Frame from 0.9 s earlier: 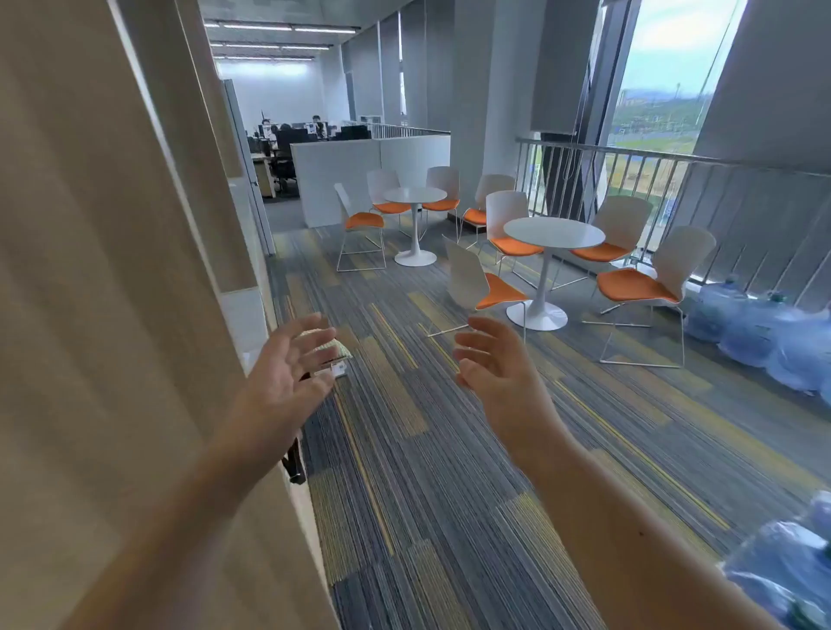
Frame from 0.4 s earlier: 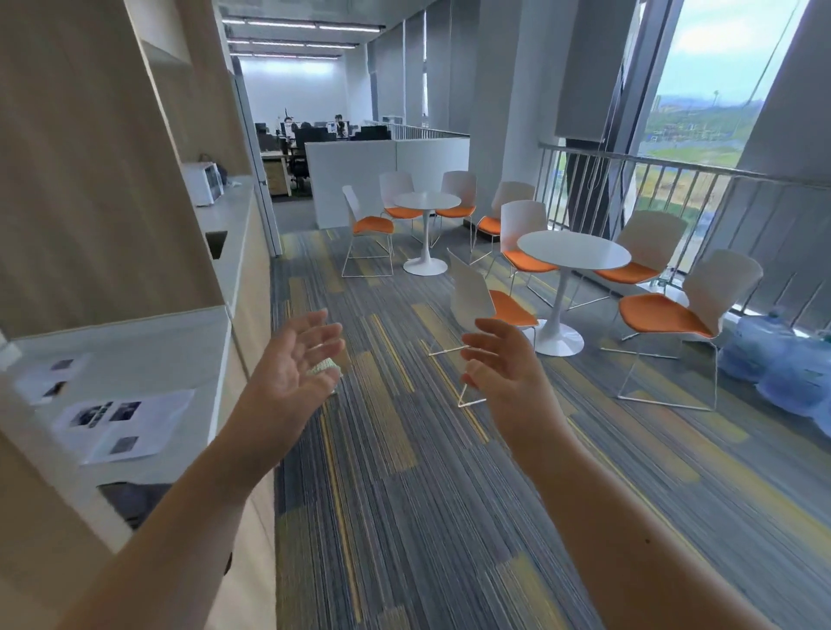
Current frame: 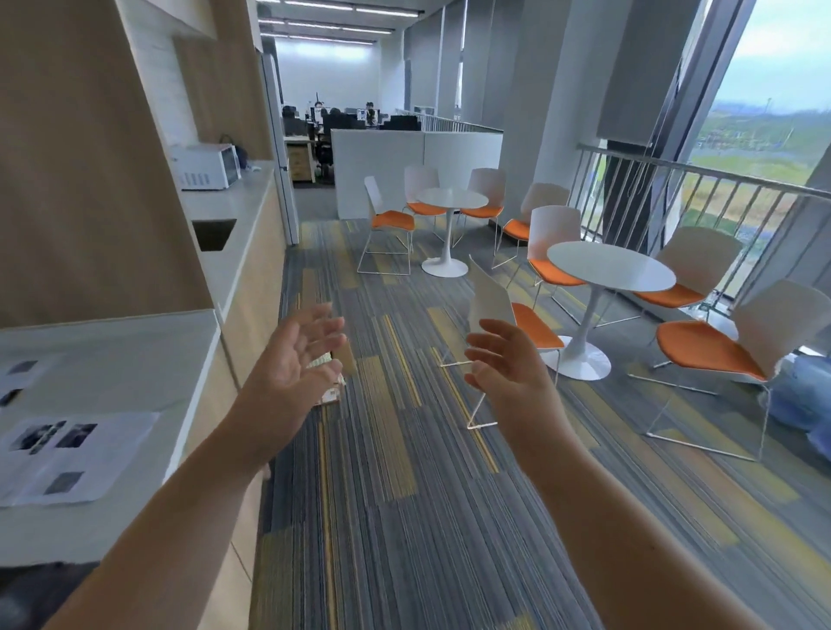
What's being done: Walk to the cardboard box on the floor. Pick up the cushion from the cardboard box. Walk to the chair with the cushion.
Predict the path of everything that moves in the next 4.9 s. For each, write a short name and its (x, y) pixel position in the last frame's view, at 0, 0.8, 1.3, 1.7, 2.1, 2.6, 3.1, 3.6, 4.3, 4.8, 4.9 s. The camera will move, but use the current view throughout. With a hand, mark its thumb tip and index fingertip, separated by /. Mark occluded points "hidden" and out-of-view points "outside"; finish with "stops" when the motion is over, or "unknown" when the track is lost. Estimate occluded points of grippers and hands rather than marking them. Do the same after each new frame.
green knitted cushion: (319, 370) (319, 370) (319, 370) (319, 370) (319, 370) (319, 370) (305, 361) (302, 232) (362, 160) (450, 164) (460, 164)
left hand: (338, 360)/(336, 307) (337, 232)/(337, 210) (326, 207)/(321, 193) (300, 212)/(293, 201) (298, 234)/(286, 227) (307, 324)/(298, 327) (303, 356)/(300, 371) (302, 214)/(286, 234) (347, 151)/(343, 149) (436, 150)/(435, 149) (447, 150)/(446, 149)
right hand: (476, 364)/(476, 325) (404, 234)/(404, 219) (371, 203)/(367, 193) (336, 207)/(330, 200) (316, 230)/(306, 227) (307, 310)/(299, 313) (298, 340)/(290, 343) (305, 220)/(300, 218) (381, 157)/(386, 153) (463, 158)/(471, 157) (470, 155)/(481, 158)

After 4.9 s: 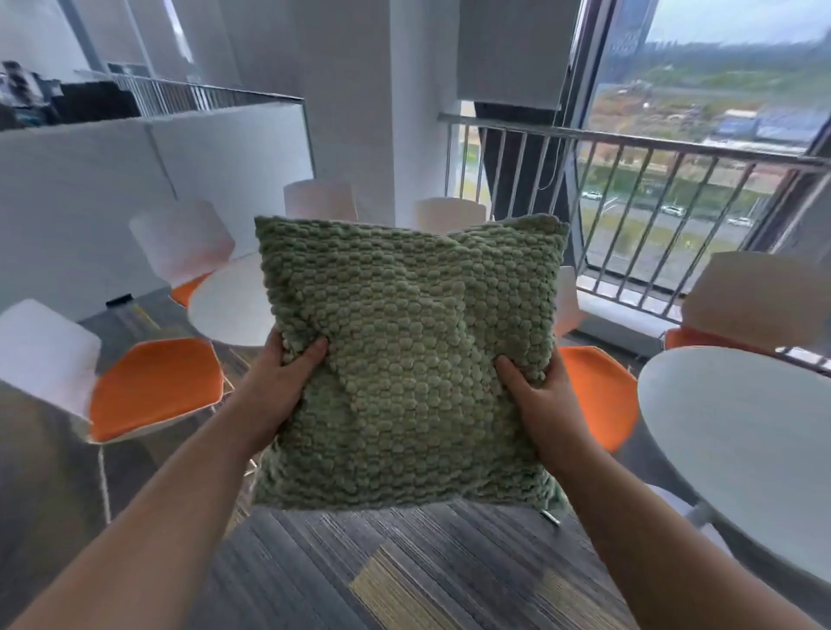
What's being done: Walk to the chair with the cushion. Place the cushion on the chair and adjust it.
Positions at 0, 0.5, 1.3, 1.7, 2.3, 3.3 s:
green knitted cushion: (410, 362) (421, 252) (452, 208) (452, 233) (449, 247) (447, 257)
left hand: (330, 334)/(312, 312) (377, 222)/(373, 217) (431, 189)/(425, 189) (428, 217)/(420, 224) (421, 240)/(412, 237) (432, 274)/(428, 264)
right hand: (495, 357)/(518, 332) (463, 242)/(486, 241) (480, 204)/(491, 205) (474, 229)/(480, 230) (471, 244)/(480, 239) (459, 278)/(461, 267)

